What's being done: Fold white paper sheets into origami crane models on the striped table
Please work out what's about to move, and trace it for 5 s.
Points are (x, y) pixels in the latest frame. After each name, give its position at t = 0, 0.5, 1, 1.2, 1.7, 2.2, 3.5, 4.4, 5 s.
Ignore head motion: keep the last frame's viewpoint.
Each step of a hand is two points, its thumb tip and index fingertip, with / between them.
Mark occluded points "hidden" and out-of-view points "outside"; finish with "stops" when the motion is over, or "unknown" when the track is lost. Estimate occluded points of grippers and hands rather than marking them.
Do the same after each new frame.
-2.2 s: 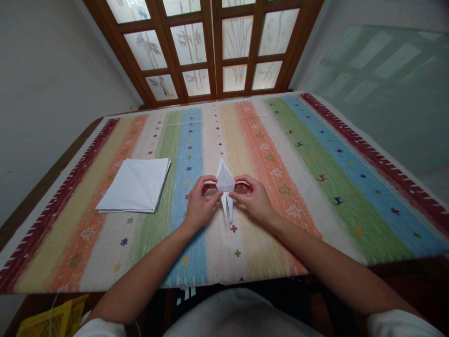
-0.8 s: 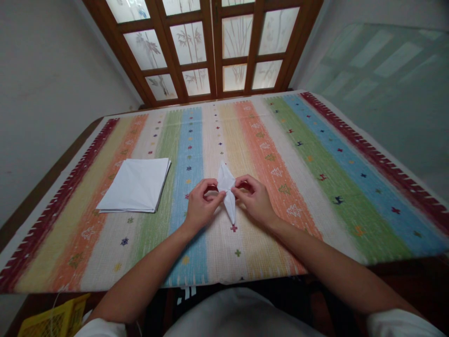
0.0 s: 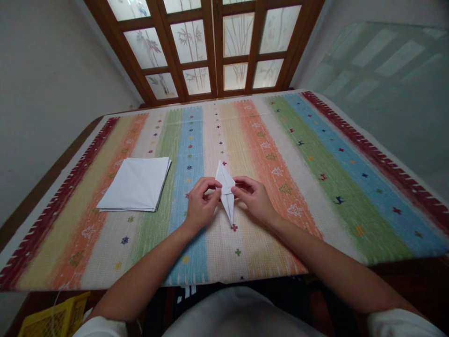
white partly folded origami crane: (227, 189) (225, 187) (225, 188) (224, 189) (227, 192) (227, 199) stops
left hand: (220, 189)/(221, 189) (223, 192)/(217, 184) (224, 193)/(213, 182) (224, 193)/(213, 179) (224, 191)/(210, 181) (222, 200)/(219, 194) (220, 198)/(222, 202) (222, 196)/(219, 200) (224, 197)/(224, 199)
right hand: (229, 189)/(230, 183) (228, 192)/(231, 189) (230, 189)/(231, 187) (230, 190)/(235, 187) (231, 189)/(237, 183) (233, 195)/(229, 197) (231, 202)/(230, 206) (231, 197)/(236, 204) (230, 200)/(235, 201)

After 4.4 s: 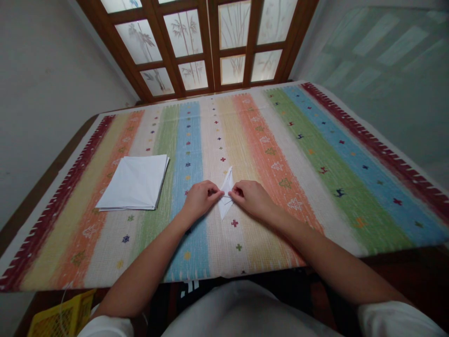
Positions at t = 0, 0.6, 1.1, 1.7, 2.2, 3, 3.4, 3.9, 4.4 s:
left hand: (221, 192)/(219, 196) (224, 193)/(224, 195) (220, 196)/(223, 184) (223, 202)/(223, 201) (222, 198)/(223, 196) (223, 191)/(223, 190) (222, 191)/(222, 185) (225, 192)/(220, 186) (223, 189)/(216, 185)
right hand: (230, 193)/(236, 199) (230, 196)/(234, 197) (228, 199)/(233, 193) (231, 200)/(230, 205) (233, 198)/(232, 188) stops

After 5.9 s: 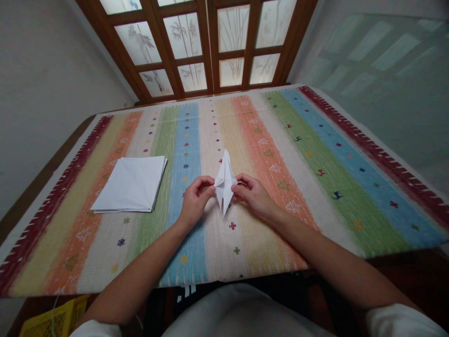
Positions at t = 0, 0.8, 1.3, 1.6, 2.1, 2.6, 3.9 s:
right hand: (229, 187)/(233, 186) (231, 184)/(233, 186) (232, 183)/(235, 184) (227, 190)/(233, 186) (231, 189)/(226, 192) (228, 192)/(227, 179) (234, 180)/(232, 185)

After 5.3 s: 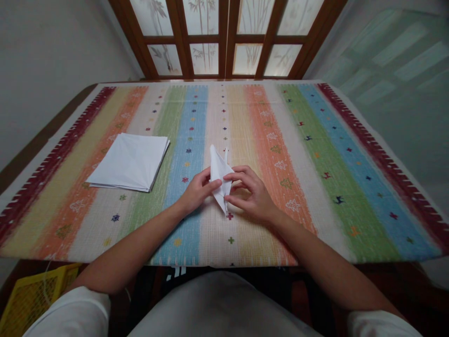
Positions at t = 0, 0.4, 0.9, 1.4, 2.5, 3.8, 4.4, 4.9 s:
left hand: (223, 179)/(227, 174) (218, 173)/(223, 172) (222, 177)/(221, 173) (221, 177)/(213, 165) (226, 182)/(222, 176) (223, 180)/(212, 164) (224, 179)/(220, 181) (227, 187)/(225, 182)
right hand: (224, 198)/(222, 181) (229, 192)/(232, 166) (228, 190)/(231, 165) (232, 181)/(232, 176) (232, 186)/(236, 178) (236, 175)/(238, 172) (227, 188)/(229, 178) (231, 183)/(232, 176)

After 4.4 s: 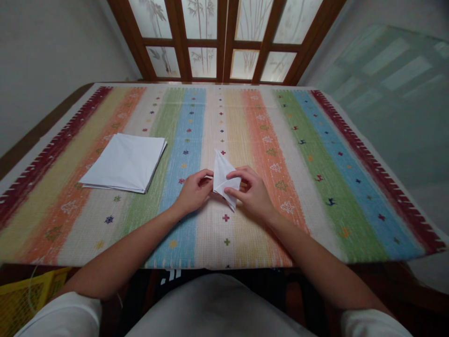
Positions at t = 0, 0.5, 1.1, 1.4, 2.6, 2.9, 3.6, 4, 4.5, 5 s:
white partly folded origami crane: (224, 179) (223, 182) (223, 184) (224, 186) (229, 187) (229, 188) (225, 187) stops
left hand: (221, 181)/(216, 183) (224, 189)/(222, 183) (225, 191)/(220, 185) (220, 193)/(217, 182) (224, 188)/(224, 188) (223, 188)/(225, 189) (217, 189)/(220, 193) (220, 198)/(224, 193) (222, 198)/(224, 197) (219, 198)/(223, 199)
right hand: (224, 189)/(225, 180) (227, 184)/(229, 178) (229, 182)/(235, 172) (229, 183)/(229, 185) (236, 193)/(237, 195) (236, 193)/(238, 190) (234, 188)/(228, 190) (232, 198)/(225, 198) (228, 196)/(224, 195) (230, 198)/(225, 193)

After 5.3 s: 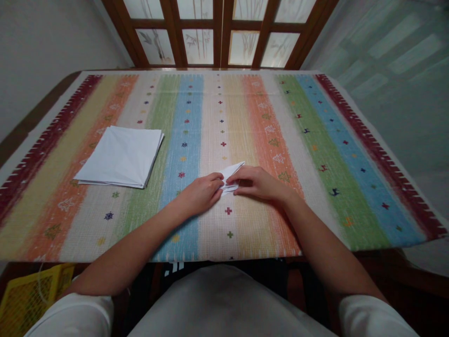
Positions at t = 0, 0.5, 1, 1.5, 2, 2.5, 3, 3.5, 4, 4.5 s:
white partly folded origami crane: (227, 179) (227, 181) (226, 183) (226, 179) (227, 180) (225, 182) (227, 192) (226, 190) stops
left hand: (220, 190)/(224, 191) (217, 192)/(224, 190) (217, 193)/(227, 189) (217, 191)/(223, 192) (227, 197)/(225, 190) (220, 187)/(221, 186) (222, 191)/(222, 189) (220, 192)/(219, 183) (221, 189)/(222, 183) (221, 187)/(222, 185)
right hand: (232, 192)/(226, 185) (228, 180)/(225, 179) (227, 180)/(223, 183) (230, 186)/(227, 189) (232, 189)/(228, 188) (228, 187)/(224, 183) (229, 187)/(224, 184) (228, 185)/(221, 181) (226, 182)/(232, 185) (227, 180)/(225, 176)

